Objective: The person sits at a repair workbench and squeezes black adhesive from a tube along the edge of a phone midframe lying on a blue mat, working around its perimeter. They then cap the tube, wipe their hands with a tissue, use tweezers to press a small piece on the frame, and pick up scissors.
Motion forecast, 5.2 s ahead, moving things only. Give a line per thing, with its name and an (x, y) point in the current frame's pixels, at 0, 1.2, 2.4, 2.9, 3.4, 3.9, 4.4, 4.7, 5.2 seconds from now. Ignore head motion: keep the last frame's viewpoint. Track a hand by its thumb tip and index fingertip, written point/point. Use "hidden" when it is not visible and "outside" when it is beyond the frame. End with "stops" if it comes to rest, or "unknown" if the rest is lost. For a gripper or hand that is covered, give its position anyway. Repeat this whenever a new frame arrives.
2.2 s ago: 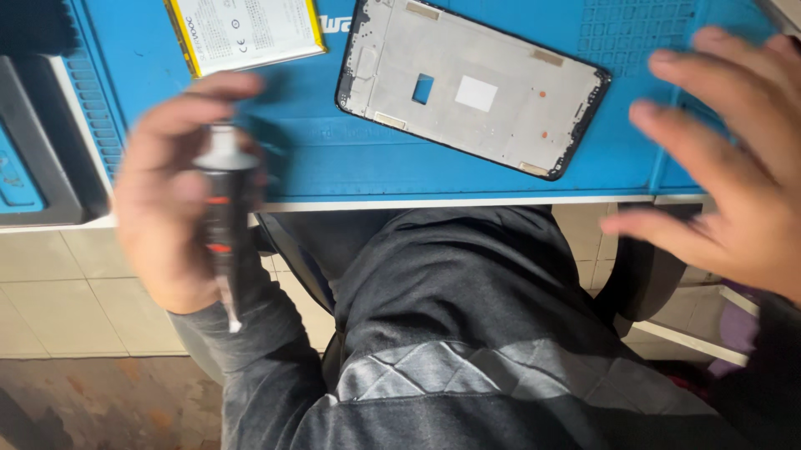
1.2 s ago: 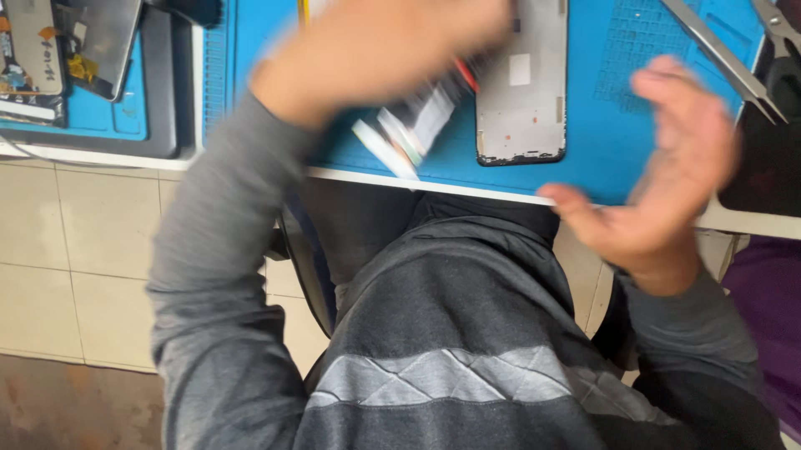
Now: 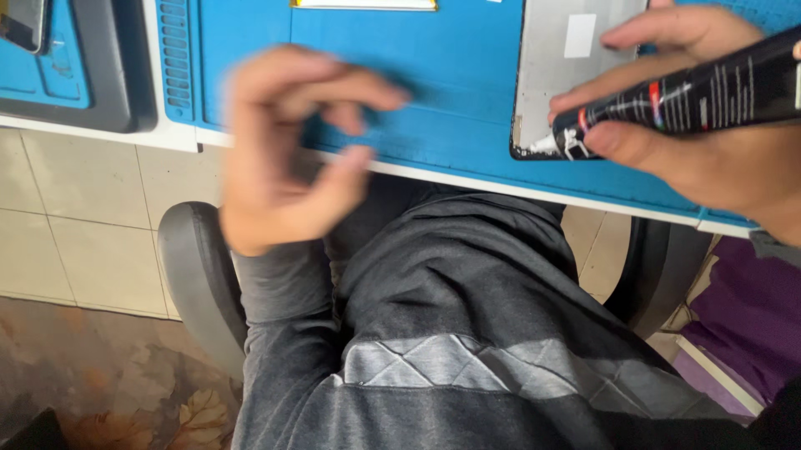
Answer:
black adhesive tube: (682, 103) (677, 122) (684, 116) (690, 112) (682, 113) (689, 112) (722, 92) (754, 150) (753, 199)
left hand: (356, 150)/(315, 65) (449, 138)/(540, 51) (449, 145)/(537, 42) (450, 145)/(539, 42) (451, 145)/(537, 42) (450, 142)/(539, 38) (501, 170)/(600, 108) (483, 257)/(539, 148) (526, 226)/(568, 149)
right hand: (594, 128)/(612, 48) (569, 163)/(566, 124) (580, 158)/(576, 118) (588, 154)/(587, 110) (581, 159)/(575, 121) (593, 156)/(585, 124) (647, 113)/(596, 94) (735, 168)/(701, 130) (672, 217)/(725, 135)

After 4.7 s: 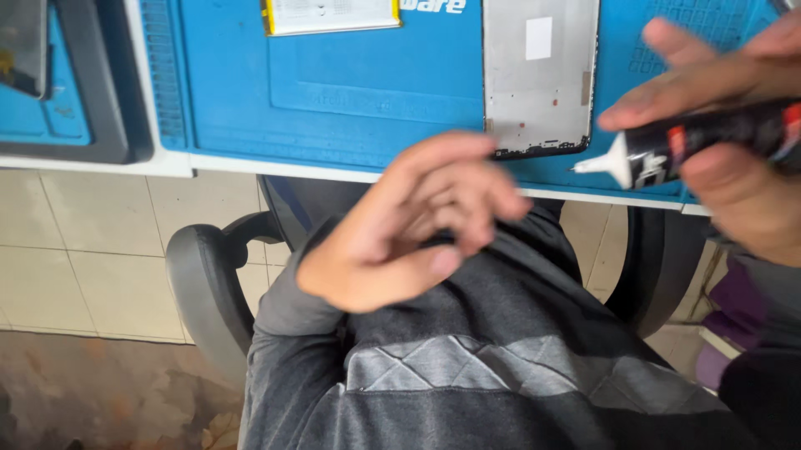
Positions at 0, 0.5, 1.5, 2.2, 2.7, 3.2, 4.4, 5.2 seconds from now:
black adhesive tube: (707, 140) (695, 191) (138, 149) (142, 145) (145, 146) (144, 145) (152, 146) (220, 166)
left hand: (452, 259)/(493, 153) (493, 227)/(526, 151) (63, 118)/(94, 64) (69, 112)/(88, 31) (75, 115)/(91, 36) (72, 112)/(91, 22) (83, 108)/(93, 23) (180, 126)/(177, 39)
right hand: (690, 158)/(659, 123) (628, 210)/(662, 129) (529, 268)/(506, 180) (545, 253)/(563, 157) (541, 271)/(557, 183) (545, 270)/(560, 177) (508, 274)/(484, 173) (596, 50)/(595, 4)

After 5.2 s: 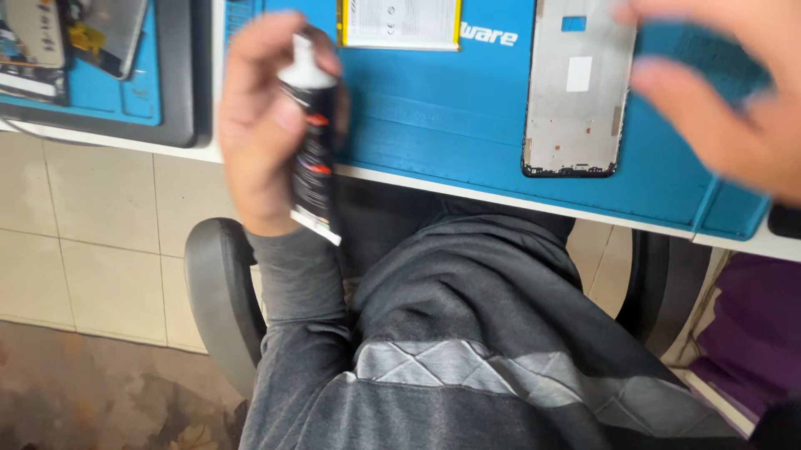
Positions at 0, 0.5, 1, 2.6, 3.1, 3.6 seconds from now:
black adhesive tube: (313, 148) (401, 159) (401, 166) (426, 193) (335, 80) (300, 75)
small white tube cap: hidden hidden outside (482, 179) (410, 84) outside
left hand: (294, 110)/(293, 40) (415, 178)/(331, 49) (415, 188)/(329, 69) (470, 219)/(431, 84) (386, 80)/outside (452, 144)/(461, 38)

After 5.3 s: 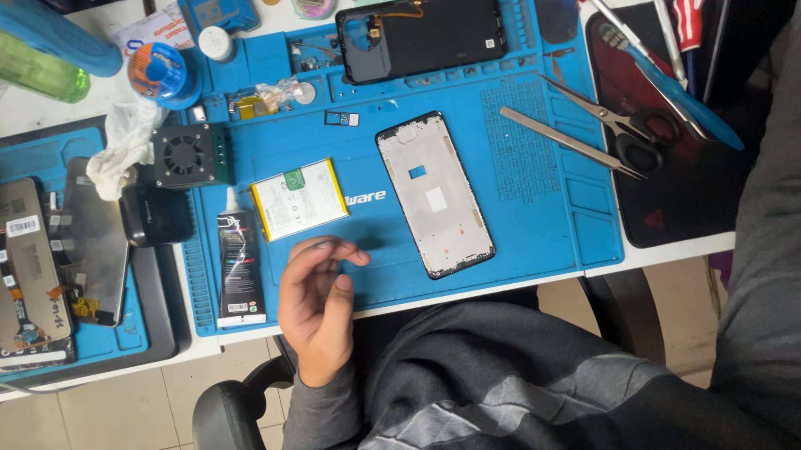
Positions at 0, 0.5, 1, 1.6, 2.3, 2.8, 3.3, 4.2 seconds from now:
white tissue: hidden hidden hidden (602, 336) (567, 367) (554, 384) (551, 371) (539, 379)
left hand: (345, 280)/(329, 247) (347, 273)/(326, 237) (398, 313)/(392, 222) (517, 363)/(543, 297) (495, 379)/(515, 351) (486, 369)/(492, 374) (499, 364)/(517, 329) (512, 385)/(519, 355)

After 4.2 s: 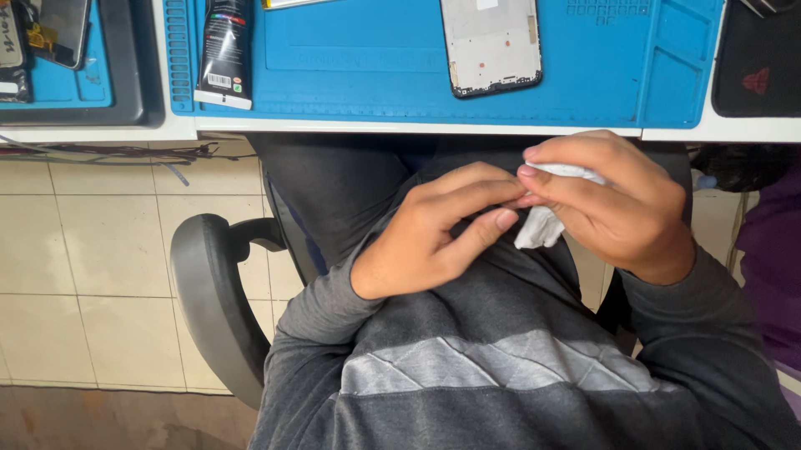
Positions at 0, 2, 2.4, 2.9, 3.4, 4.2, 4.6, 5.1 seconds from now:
silver phone midframe with black rim: (491, 22) (491, 22) (491, 22) outside outside (496, 7) stops
white tissue: (548, 206) outside outside outside outside outside hidden hidden
metal tweezers: outside outside outside outside outside (630, 159) (669, 110) (661, 63)
left hand: (511, 220)/(529, 188) (280, 154)/(281, 146) (405, 158)/(381, 126) outside (518, 45)/outside (477, 158)/(479, 154) (320, 78)/(338, 35) (342, 20)/outside
right hand: (529, 176)/(528, 167) outside outside outside outside (568, 173)/(580, 135) (647, 117)/(664, 92) (679, 68)/(680, 36)

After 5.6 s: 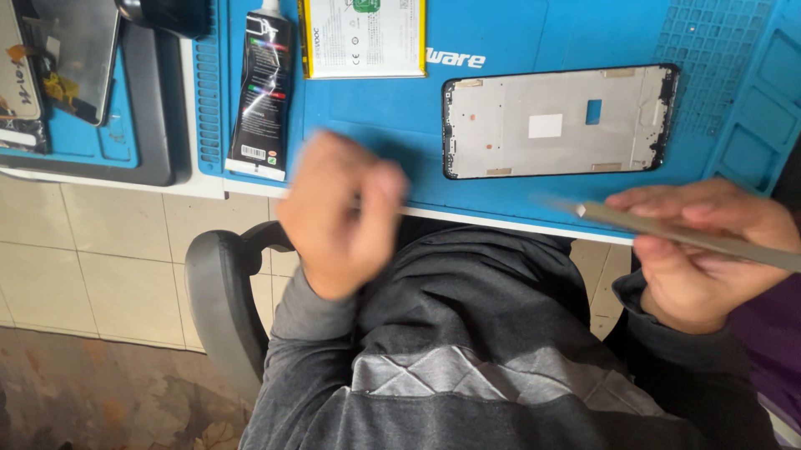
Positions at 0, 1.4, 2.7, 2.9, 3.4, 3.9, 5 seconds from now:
metal tweezers: (682, 234) (698, 201) (639, 226) stops
left hand: (412, 169)/(396, 169) (529, 203)/(522, 163) (444, 165)/(493, 137) (442, 161)/(494, 135) (442, 164)/(494, 136) (440, 159)/(494, 134) (441, 153)/(493, 133)
right hand: (647, 235)/(684, 208) (693, 214)/(743, 183) (597, 213)/(624, 208) (596, 213)/(621, 209) (596, 216)/(620, 210) (596, 211)/(617, 209) (603, 213)/(626, 203)

